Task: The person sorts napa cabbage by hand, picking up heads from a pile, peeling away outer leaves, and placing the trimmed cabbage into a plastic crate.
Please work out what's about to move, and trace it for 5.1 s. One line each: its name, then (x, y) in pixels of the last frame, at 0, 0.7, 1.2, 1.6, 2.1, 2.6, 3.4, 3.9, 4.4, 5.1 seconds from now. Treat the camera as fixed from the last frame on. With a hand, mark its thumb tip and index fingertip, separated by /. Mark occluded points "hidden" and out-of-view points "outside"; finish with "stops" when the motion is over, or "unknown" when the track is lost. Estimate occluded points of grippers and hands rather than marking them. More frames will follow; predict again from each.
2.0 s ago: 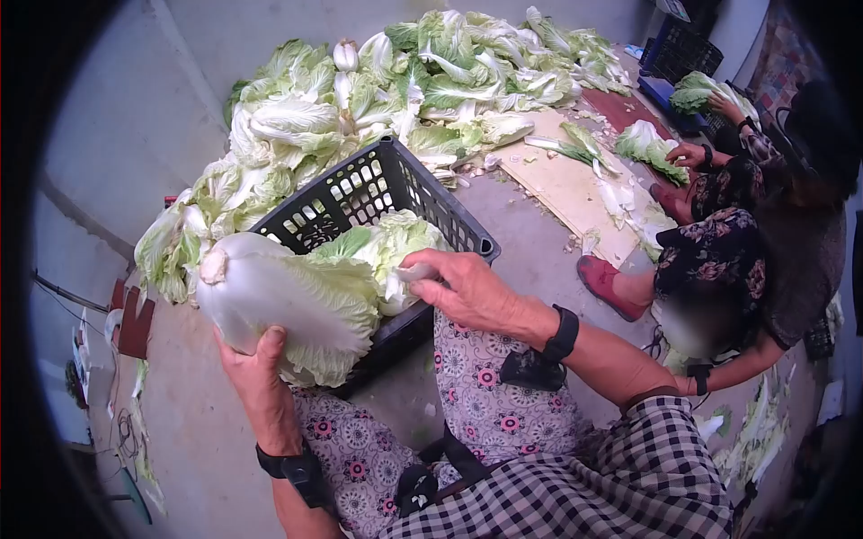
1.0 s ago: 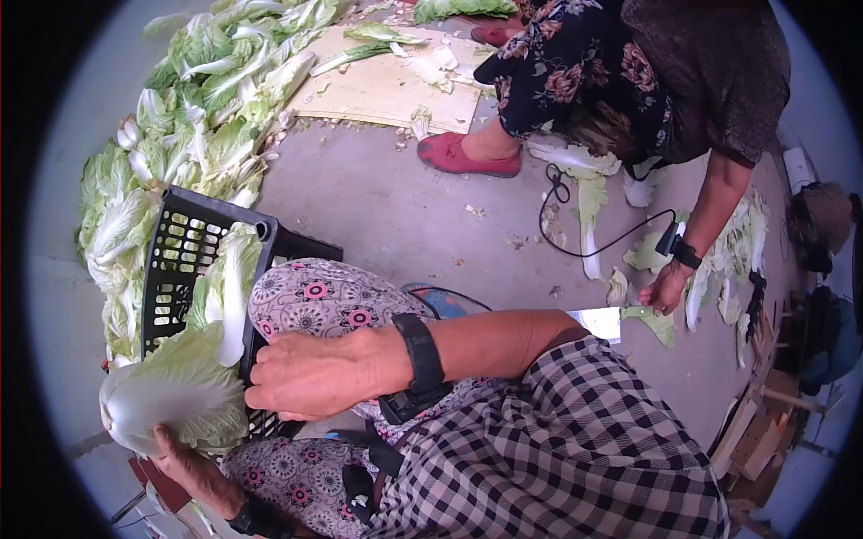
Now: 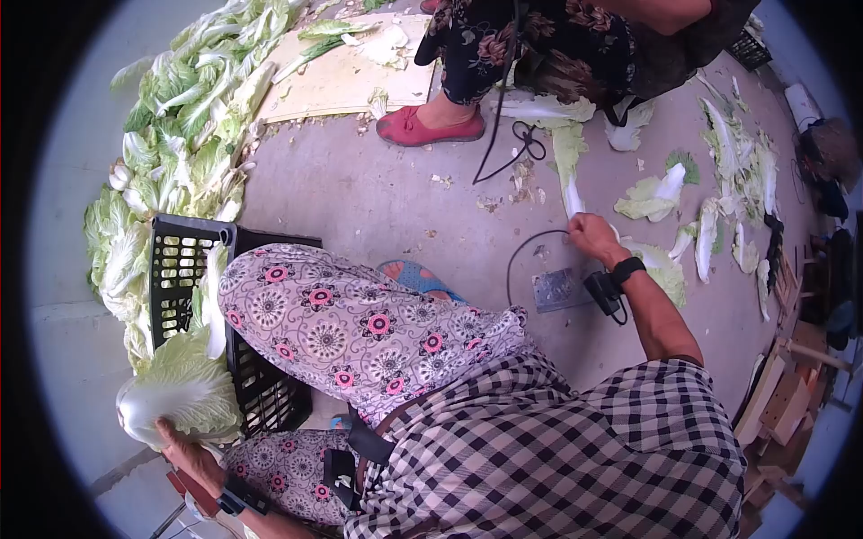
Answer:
large pale napa cabbage: (179, 398) (177, 400) (175, 400) (173, 402) (167, 401) (172, 399) (182, 405) (197, 423) (192, 416) (166, 417)
green-handled cleaver: (564, 288) (582, 286) (569, 293) (571, 289) (325, 169) (294, 132) (311, 131) (308, 125) (313, 123) (315, 129)
left hand: (155, 419)/(149, 410) (155, 416)/(154, 410) (160, 421)/(155, 416) (160, 420)/(154, 416) (162, 425)/(157, 419) (166, 432)/(170, 435) (187, 439)/(181, 441) (219, 457)/(200, 453) (213, 449)/(193, 445) (166, 466)/(170, 456)
right hand: (574, 232)/(573, 231) (621, 281)/(621, 282) (608, 256)/(604, 249) (615, 269)/(614, 251) (421, 188)/(416, 165) (348, 153)/(340, 140) (362, 155)/(360, 137) (349, 136)/(351, 127) (358, 134)/(356, 126) (160, 283)/(138, 229)

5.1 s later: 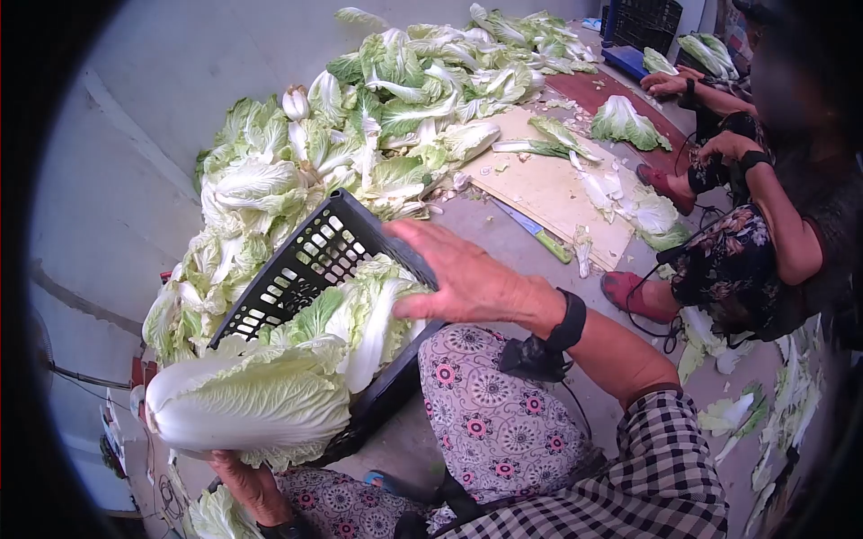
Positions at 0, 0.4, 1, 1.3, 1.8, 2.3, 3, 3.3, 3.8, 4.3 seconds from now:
large pale napa cabbage: (249, 402) outside outside (213, 488) outside (422, 201) (560, 218) (552, 221) (635, 123) (635, 123)
left hand: (213, 446)/(206, 420) (206, 488)/(210, 446) (242, 498)/(232, 426) (255, 500)/(227, 422) (231, 506)/(240, 434) (283, 459)/(273, 413) (307, 419)/(301, 395) (318, 418)/(313, 395) (315, 435)/(313, 404) (287, 444)/(285, 413)
right hand: (398, 311)/(392, 225) (262, 475)/(195, 347) (287, 494)/(248, 399) (292, 484)/(264, 346) (298, 493)/(265, 408) (455, 241)/(441, 196) (570, 211)/(572, 210) (564, 229)/(584, 228) (531, 243)/(531, 239) (369, 346)/(333, 321)

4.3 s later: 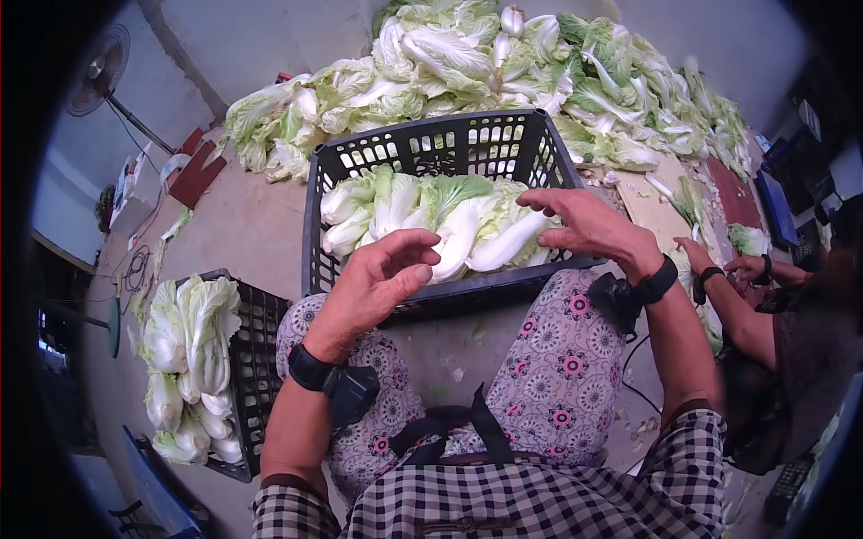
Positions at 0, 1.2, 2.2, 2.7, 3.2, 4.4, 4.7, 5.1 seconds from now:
loose cabbage leaf: (512, 239) (504, 50) hidden hidden hidden hidden hidden hidden
green-leafed napa cabbage: (402, 206) (402, 206) (422, 228) (364, 211) (361, 218) (370, 223) (370, 222) (374, 240)
left hand: (431, 270)/(435, 242) (334, 213)/(340, 199) (409, 264)/(370, 200) (323, 239)/(333, 210) (336, 247)/(325, 202) (335, 248)/(329, 213) (330, 252)/(325, 216) (337, 246)/(340, 213)
right hand: (546, 241)/(525, 200) (546, 85)/(575, 75) (433, 205)/(409, 105) (412, 281)/(409, 188) (407, 277)/(429, 172) (416, 293)/(415, 220) (420, 288)/(414, 215) (418, 321)/(413, 212)

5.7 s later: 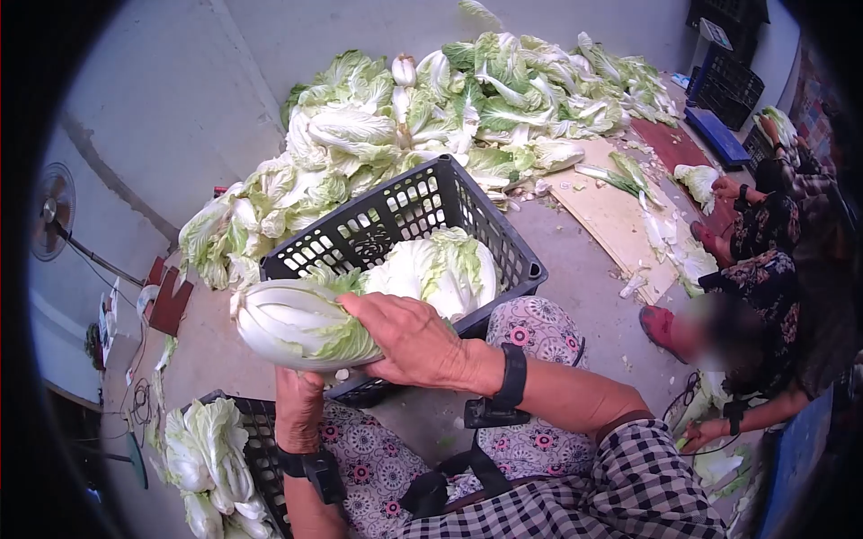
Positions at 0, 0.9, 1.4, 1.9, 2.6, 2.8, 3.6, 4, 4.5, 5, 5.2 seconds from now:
green-leafed napa cabbage: (313, 325) (502, 176) (617, 209) (606, 210) (754, 179) stops
frilly white napa cabbage: (402, 272) (402, 272) (402, 272) (402, 272) (402, 272) (402, 272) (397, 289) (369, 258) (353, 292) (392, 267) (393, 271)
left hand: (305, 373)/(291, 312) (331, 346)/(324, 313) (362, 331)/(354, 315) (377, 321)/(368, 312) (399, 339)/(392, 322) (381, 333)/(376, 317) (419, 336)/(388, 295) (324, 271)/(307, 261) (306, 291)/(313, 271) (355, 323)/(355, 257) (370, 309)/(375, 262)
right hand: (359, 367)/(348, 294) (508, 189)/(503, 157) (610, 238)/(607, 240) (616, 230)/(620, 235) (596, 240)/(594, 239) (562, 201)/(558, 196) (399, 295)/(389, 262) (437, 280)/(434, 224) (421, 315)/(372, 225) (401, 272)/(395, 242) (395, 274)/(401, 239)

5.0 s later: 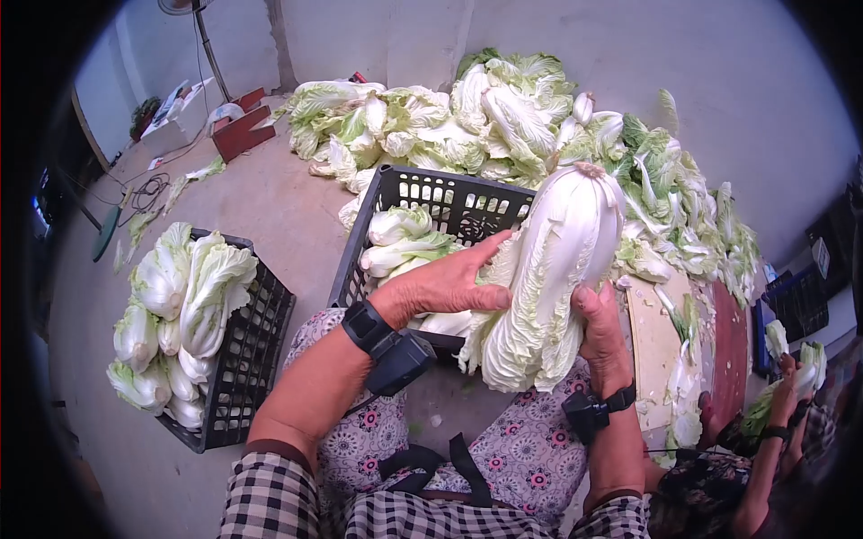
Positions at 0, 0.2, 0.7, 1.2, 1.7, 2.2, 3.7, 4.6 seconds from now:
frilly white napa cabbage: (550, 276) (547, 279) (544, 253) (551, 264) (621, 277) (683, 289) (723, 372) (723, 372)
plump napa cabbage: (521, 308) (521, 308) (521, 308) (521, 308) (521, 308) (521, 308) (521, 308) (529, 266)
left hand: (509, 301)/(514, 241) (526, 298)/(531, 259) (522, 285)/(520, 234) (525, 293)/(519, 235) (548, 311)/(520, 244) (565, 317)/(537, 255) (491, 317)/(499, 288) (534, 276)/(542, 222)
right hand: (577, 291)/(560, 257) (573, 289)/(558, 257) (519, 339)/(556, 263) (502, 339)/(532, 269) (578, 302)/(573, 264) (626, 297)/(633, 270) (653, 330)/(653, 325) (604, 339)/(621, 289)

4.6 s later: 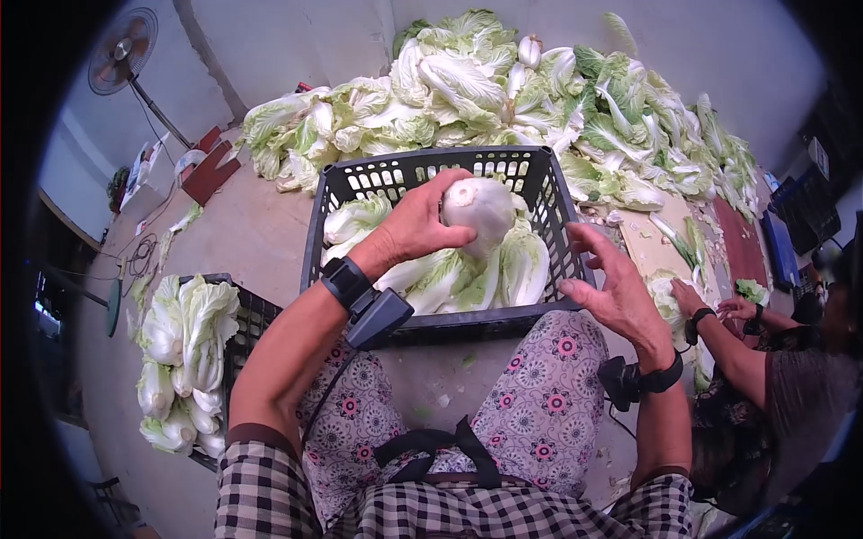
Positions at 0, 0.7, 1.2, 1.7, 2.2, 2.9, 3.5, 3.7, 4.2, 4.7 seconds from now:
plump napa cabbage: (477, 226) (418, 245) (437, 250) (434, 231) (540, 233) (678, 274) (649, 288) stops
left hand: (470, 237)/(469, 177) (408, 284)/(420, 186) (442, 306)/(442, 188) (445, 287)/(422, 172) (470, 276)/(459, 212) (465, 250)/(458, 237) (459, 268)/(452, 251) (416, 248)/(412, 226) (344, 235)/(341, 206) (339, 245)/(356, 207)
right hand: (565, 289)/(575, 228) (473, 298)/(490, 199) (481, 290)/(491, 231) (461, 271)/(490, 215) (546, 265)/(564, 202) (680, 282)/(691, 287) (661, 250)/(658, 244) (639, 248)/(634, 236) (534, 274)/(526, 246) (496, 292)/(489, 274)

